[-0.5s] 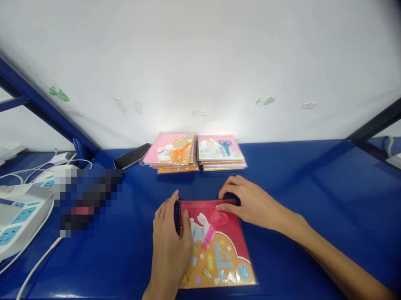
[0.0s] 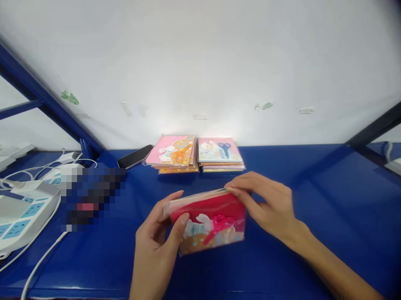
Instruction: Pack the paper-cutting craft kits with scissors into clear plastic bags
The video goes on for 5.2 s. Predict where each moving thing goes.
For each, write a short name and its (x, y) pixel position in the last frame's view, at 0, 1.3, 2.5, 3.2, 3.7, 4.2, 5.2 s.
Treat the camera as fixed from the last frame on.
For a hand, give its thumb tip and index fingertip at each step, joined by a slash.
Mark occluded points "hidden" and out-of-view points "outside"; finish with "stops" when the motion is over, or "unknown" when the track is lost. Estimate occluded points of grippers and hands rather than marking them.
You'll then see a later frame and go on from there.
red bunny craft kit in clear bag: (210, 222) (216, 236) (218, 237) (214, 239) (224, 255) (203, 209) (176, 147)
pink plastic scissors: (219, 226) (223, 248) (223, 249) (222, 251) (234, 277) (212, 219) (183, 142)
left hand: (188, 212)/(178, 194) (191, 207)/(192, 199) (205, 219)/(210, 204) (189, 224)/(195, 213) (205, 229)/(212, 214) (132, 213)/(139, 193) (150, 155)/(152, 155)
right hand: (232, 188)/(227, 191) (226, 198)/(219, 198) (234, 208)/(220, 203) (248, 214)/(232, 210) unknown

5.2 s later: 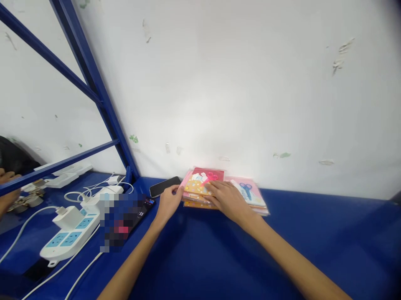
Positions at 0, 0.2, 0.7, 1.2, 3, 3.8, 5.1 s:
red bunny craft kit in clear bag: (204, 182) (205, 178) (208, 171) (222, 160) (228, 157) (280, 200) (258, 290)
pink plastic scissors: (211, 178) (211, 175) hidden hidden hidden hidden (233, 231)
bagged pink craft kit with orange scissors: (188, 190) (188, 190) (200, 187) (197, 185) (198, 185) stops
left hand: (182, 186)/(182, 186) (181, 185)/(184, 184) (184, 188)/(185, 180) (180, 179)/(182, 172) (219, 181)/(224, 175) unknown
right hand: (207, 195)/(205, 187) (210, 189)/(207, 185) (220, 179)/(214, 174) (238, 161)/(232, 159) (247, 155)/(240, 153) (331, 221)/(304, 200) outside/(278, 295)

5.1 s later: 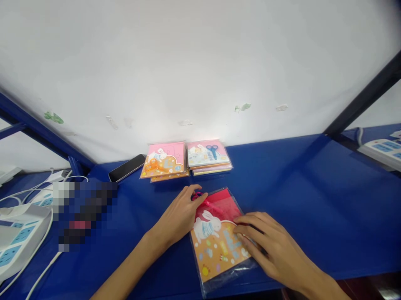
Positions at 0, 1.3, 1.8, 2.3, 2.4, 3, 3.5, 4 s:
red bunny craft kit in clear bag: (219, 234) (219, 235) (210, 222) (215, 224) (216, 224) (212, 222) (211, 221) (210, 212)
pink plastic scissors: (198, 194) (210, 216) (201, 238) (207, 234) (207, 234) (205, 231) (203, 229) (199, 219)
left hand: (190, 205)/(208, 196) (187, 198)/(193, 202) (180, 184)/(184, 186) (197, 195)/(199, 190) (197, 194)/(199, 193) (190, 197)/(199, 193) (191, 197)/(198, 196) (190, 204)/(197, 200)
right hand: (244, 238)/(234, 233) (241, 221)/(256, 232) (236, 208)/(233, 201) (223, 186)/(223, 188) (224, 186)/(225, 190) (229, 189)/(222, 191) (231, 195)/(223, 195) (234, 201)/(224, 199)

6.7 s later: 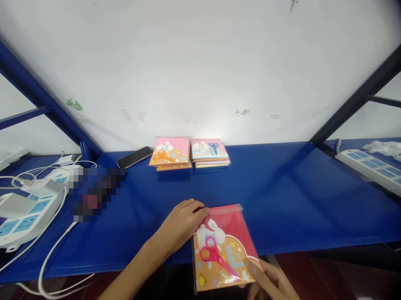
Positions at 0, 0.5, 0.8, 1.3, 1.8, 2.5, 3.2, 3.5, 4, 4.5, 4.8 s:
red bunny craft kit in clear bag: (224, 247) (224, 247) (201, 202) (169, 139) (167, 150) (170, 148) (183, 140) (181, 139) (176, 147) stops
pink plastic scissors: (216, 256) (216, 256) (194, 208) (164, 141) (164, 151) (164, 148) (178, 147) (176, 145) (171, 151) (171, 155) (172, 154)
bagged pink craft kit with orange scissors: (170, 151) (170, 151) (170, 151) (170, 151) (170, 151) (170, 151) (166, 158) (165, 158) (164, 162) stops
left hand: (204, 216)/(210, 213) (202, 217)/(206, 217) (192, 208)/(200, 201) (150, 200)/(157, 195) (151, 200)/(159, 197) (153, 135)/(151, 132) (161, 137)/(162, 136) (160, 142)/(161, 140) (161, 143)/(154, 139) (167, 168)/(176, 140) (168, 171)/(179, 144)

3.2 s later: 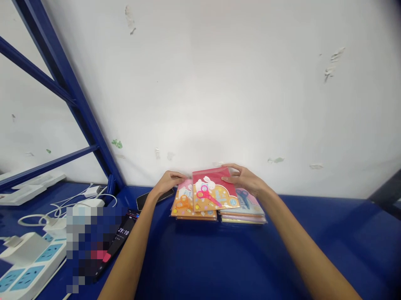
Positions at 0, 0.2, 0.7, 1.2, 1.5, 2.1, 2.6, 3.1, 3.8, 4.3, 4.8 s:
red bunny craft kit in clear bag: (214, 189) (212, 186) (205, 194) stops
pink plastic scissors: (207, 195) (205, 191) (198, 196) (197, 202) (198, 200) (199, 198) (199, 196) stops
pink-topped stack of craft sheets: (244, 198) (244, 198) (244, 198) (244, 198) (244, 198) (244, 198) (251, 195) (312, 293) outside (235, 280) (238, 285)
white bunny card with blue scissors: (244, 203) (244, 203) (244, 203) (244, 203) (244, 203) (244, 203) (254, 203) outside outside (246, 282) (249, 286)
clear plastic bag: (244, 202) (244, 202) (244, 202) (244, 202) (244, 202) (244, 202) (253, 201) outside outside (315, 295) (336, 273)
left hand: (187, 178)/(188, 176) (187, 185)/(187, 181) (189, 186)/(182, 181) (193, 220)/(204, 183) (192, 222)/(205, 187) (196, 215)/(204, 188) (199, 214)/(204, 183) (258, 264)/(264, 263) (248, 288)/(242, 296) (214, 267)/(209, 263) (213, 275)/(209, 270)
right hand: (222, 178)/(222, 167) (220, 177)/(222, 167) (212, 186)/(215, 176) (209, 186)/(212, 178) (215, 180)/(216, 175) (244, 181)/(255, 188) (254, 201)/(260, 203) (307, 267)/(296, 256) (292, 282)/(282, 259) (320, 276)/(314, 288) (293, 272)/(280, 245)

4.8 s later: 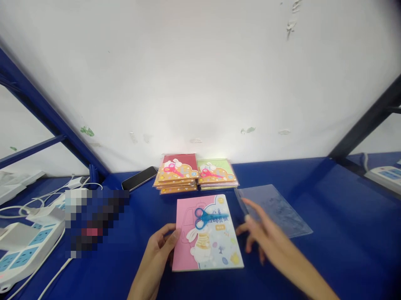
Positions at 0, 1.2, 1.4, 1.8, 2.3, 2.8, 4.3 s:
pink-topped stack of craft sheets: (202, 232) (174, 228) stops
white bunny card with blue scissors: (215, 232) (231, 223) stops
green bunny craft kit with pink scissors: (216, 172) (216, 172) (217, 173) (245, 174) (260, 247) (253, 254) (192, 229)
clear plastic bag: (217, 171) (217, 171) (218, 172) (246, 173) (258, 245) (255, 254) (271, 177)
left hand: (184, 229)/(185, 227) (156, 224)/(158, 226) (152, 224)/(150, 225) (159, 237)/(162, 232) (207, 238)/(211, 240) (209, 238)/(212, 238) (170, 237)/(165, 229)
right hand: (246, 215)/(244, 201) (231, 170)/(241, 179) (225, 175)/(236, 183) (256, 165)/(265, 171) (278, 209)/(281, 218) (270, 214)/(269, 221) (298, 177)/(306, 180)

